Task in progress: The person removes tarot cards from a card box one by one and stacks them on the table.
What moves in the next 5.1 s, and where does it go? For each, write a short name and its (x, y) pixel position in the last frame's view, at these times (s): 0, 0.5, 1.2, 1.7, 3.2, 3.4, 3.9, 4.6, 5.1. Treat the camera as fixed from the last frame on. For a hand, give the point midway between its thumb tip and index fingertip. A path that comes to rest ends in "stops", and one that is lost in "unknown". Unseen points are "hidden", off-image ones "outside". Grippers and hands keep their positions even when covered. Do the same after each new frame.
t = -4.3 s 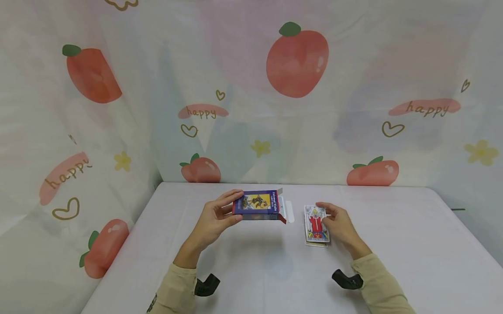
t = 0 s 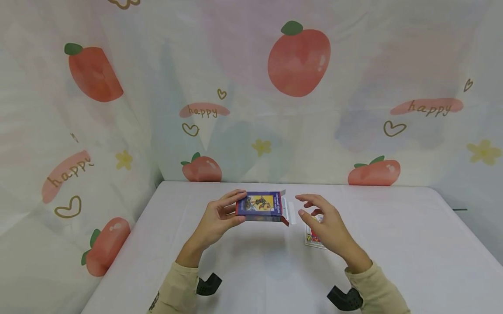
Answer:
tarot card with yellow rainbow: hidden hidden hidden (285, 208) (292, 199) (294, 198) (303, 196) (314, 201) (321, 202)
right hand: (305, 204) (296, 209) (292, 214) (295, 211) (313, 200) (316, 198) (327, 193) (332, 192) (334, 192)

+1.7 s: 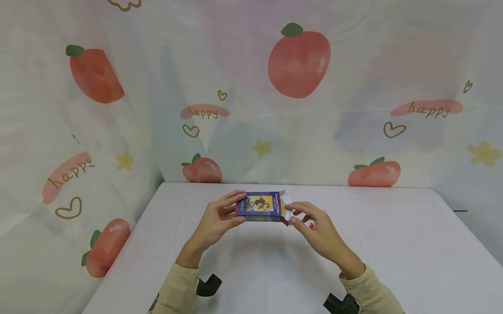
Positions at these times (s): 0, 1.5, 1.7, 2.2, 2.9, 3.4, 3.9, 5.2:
tarot card with yellow rainbow: (285, 209) (292, 200) (295, 199) (303, 197) (314, 202) (321, 204) (320, 211) (317, 223)
right hand: (295, 212) (313, 201) (317, 199) (327, 194) (333, 193) (335, 193) (332, 198) (327, 210)

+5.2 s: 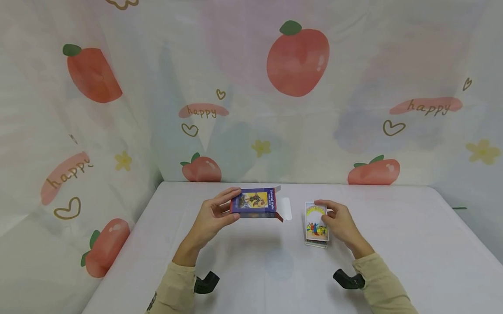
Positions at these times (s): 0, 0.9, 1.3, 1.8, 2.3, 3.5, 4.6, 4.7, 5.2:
tarot card with yellow rainbow: (317, 222) (315, 226) (315, 228) (315, 229) (313, 233) stops
right hand: (327, 209) (327, 214) (327, 218) (326, 218) (327, 211) (307, 203) (290, 213) stops

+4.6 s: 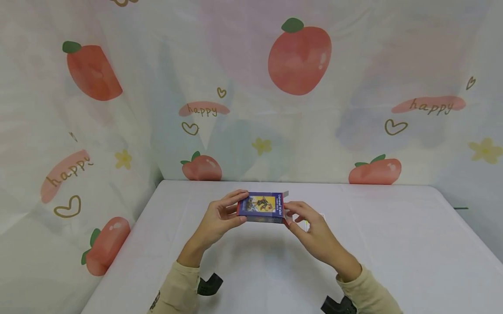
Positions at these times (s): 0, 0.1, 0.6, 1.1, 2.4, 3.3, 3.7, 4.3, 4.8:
tarot card with blue craftsman and column of coins: hidden hidden hidden hidden (289, 203) (291, 202) (291, 201) (294, 198) (305, 196)
right hand: (291, 213) (291, 213) (292, 216) (294, 213) (303, 206) (306, 204) (307, 203) (314, 199) (332, 190)

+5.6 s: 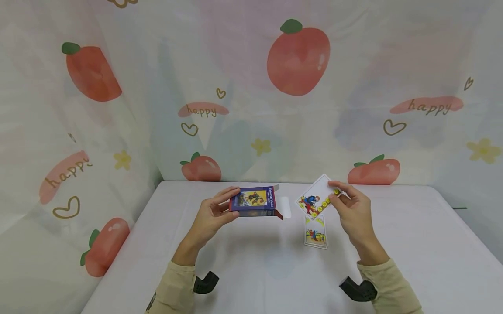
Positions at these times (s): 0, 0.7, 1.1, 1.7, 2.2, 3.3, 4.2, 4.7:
tarot card with blue craftsman and column of coins: (317, 196) (321, 213) (319, 219) (317, 223) (317, 225) (316, 229) (315, 233) (315, 233)
right hand: (336, 189) (334, 198) (331, 206) (329, 211) (329, 213) (328, 218) (324, 201) (311, 201)

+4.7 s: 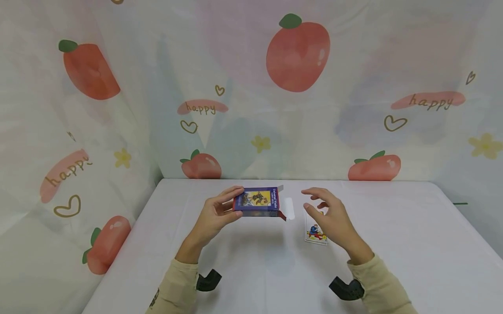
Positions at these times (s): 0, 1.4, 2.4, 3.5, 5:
tarot card with red-cloaked merchant and coins: hidden hidden (288, 207) (290, 201) (312, 196)
right hand: (311, 198) (294, 209) (299, 205) (310, 199) (333, 185)

